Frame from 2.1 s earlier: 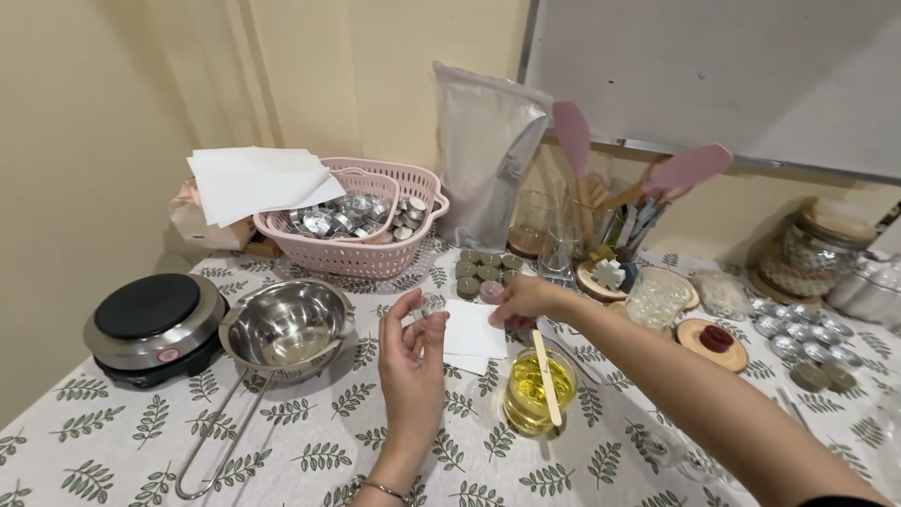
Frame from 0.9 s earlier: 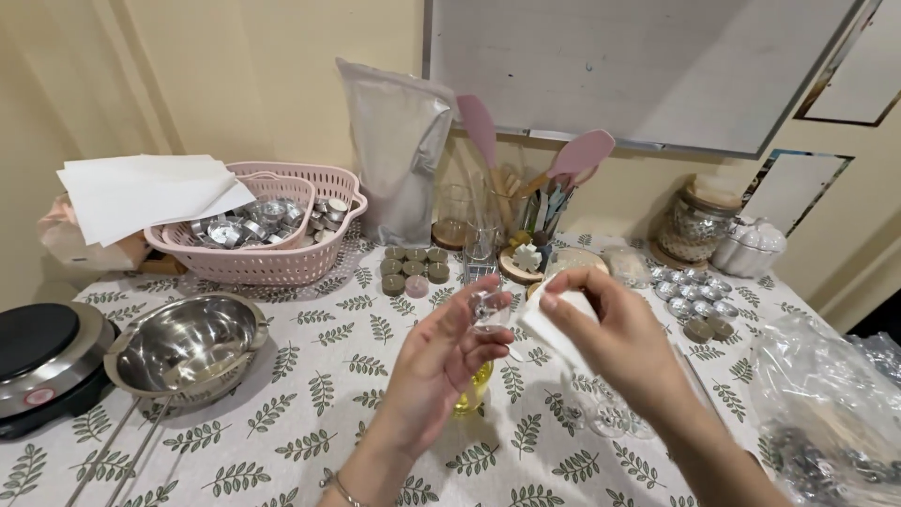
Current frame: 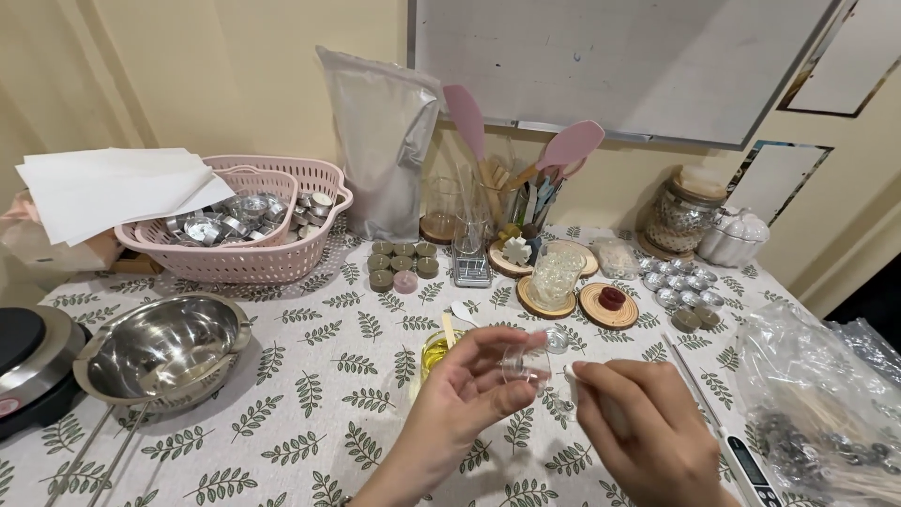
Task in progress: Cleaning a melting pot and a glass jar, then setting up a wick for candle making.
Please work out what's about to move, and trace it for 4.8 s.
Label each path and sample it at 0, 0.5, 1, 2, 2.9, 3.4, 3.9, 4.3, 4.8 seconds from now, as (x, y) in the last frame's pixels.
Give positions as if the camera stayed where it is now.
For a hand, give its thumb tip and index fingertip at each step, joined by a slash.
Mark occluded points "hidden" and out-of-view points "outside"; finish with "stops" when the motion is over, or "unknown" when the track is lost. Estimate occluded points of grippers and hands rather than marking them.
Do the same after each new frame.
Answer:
white paper tissue: (570, 370) (530, 373) (541, 383) (562, 401) (558, 404) (555, 410) (554, 414) (558, 410) (549, 416)
right hand: (570, 388)/(577, 365) (544, 391)/(548, 368) (541, 393)/(547, 366) (543, 387)/(554, 354) (529, 401)/(552, 371) (525, 408)/(548, 379) (529, 408)/(556, 377) (532, 407)/(561, 372) (528, 417)/(554, 383)

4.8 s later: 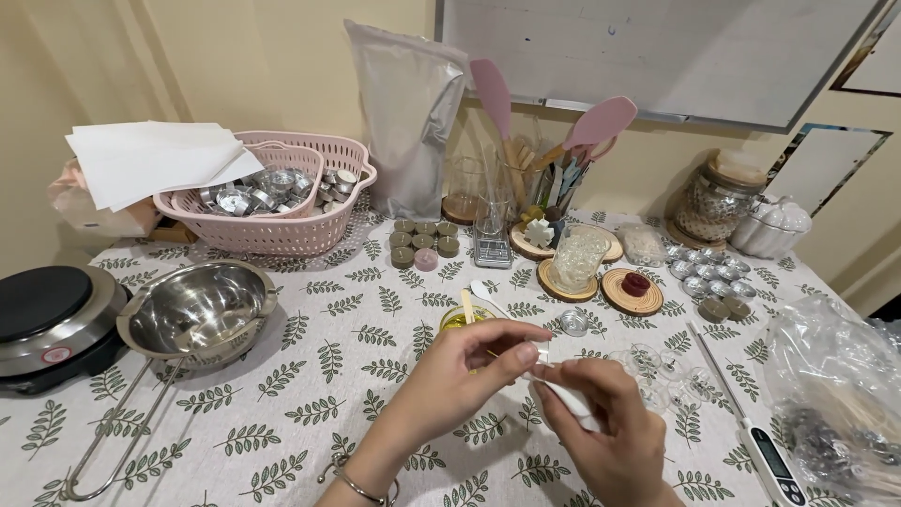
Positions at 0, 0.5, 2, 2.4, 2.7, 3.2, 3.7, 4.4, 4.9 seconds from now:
white paper tissue: (567, 397) (567, 400) (571, 410) (571, 406) (577, 409) (571, 414) (589, 408) (556, 354) (555, 351)
clear plastic tealight cup with wick: (539, 351) (543, 348) (540, 349) (541, 354) (506, 327) (492, 311) (487, 314) (496, 317) (495, 324)
left hand: (534, 356)/(549, 335) (539, 373)/(550, 318) (536, 372)/(553, 324) (534, 369)/(550, 322) (494, 331)/(520, 291) (461, 303)/(501, 279) (451, 295)/(496, 287) (457, 298)/(510, 310) (459, 298)/(520, 313)
right hand: (545, 397)/(574, 364) (557, 387)/(579, 347) (558, 374)/(561, 355) (562, 372)/(565, 356) (575, 368)/(577, 355) (569, 369)/(568, 358) (573, 357)/(576, 339) (500, 349)/(509, 270) (505, 342)/(504, 279)

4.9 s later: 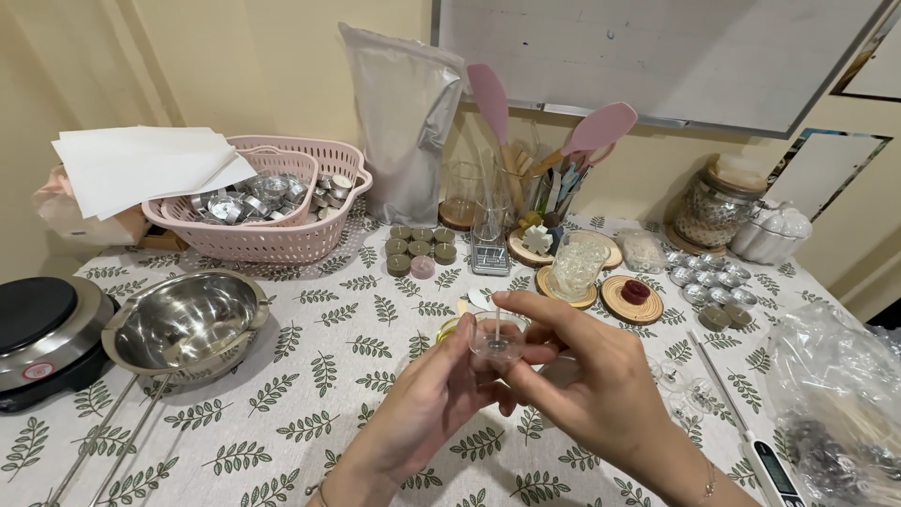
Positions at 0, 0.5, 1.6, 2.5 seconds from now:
white paper tissue: (559, 375) (570, 377) (568, 372) (573, 357)
clear plastic tealight cup with wick: (496, 345) (495, 336) (500, 315) (508, 328)
left hand: (458, 317)/(521, 332) (455, 317)/(507, 324) (472, 330)/(488, 286) (495, 358)/(500, 289)
right hand: (506, 365)/(504, 298) (513, 366)/(522, 285) (522, 353)/(522, 290) (520, 362)/(517, 290)

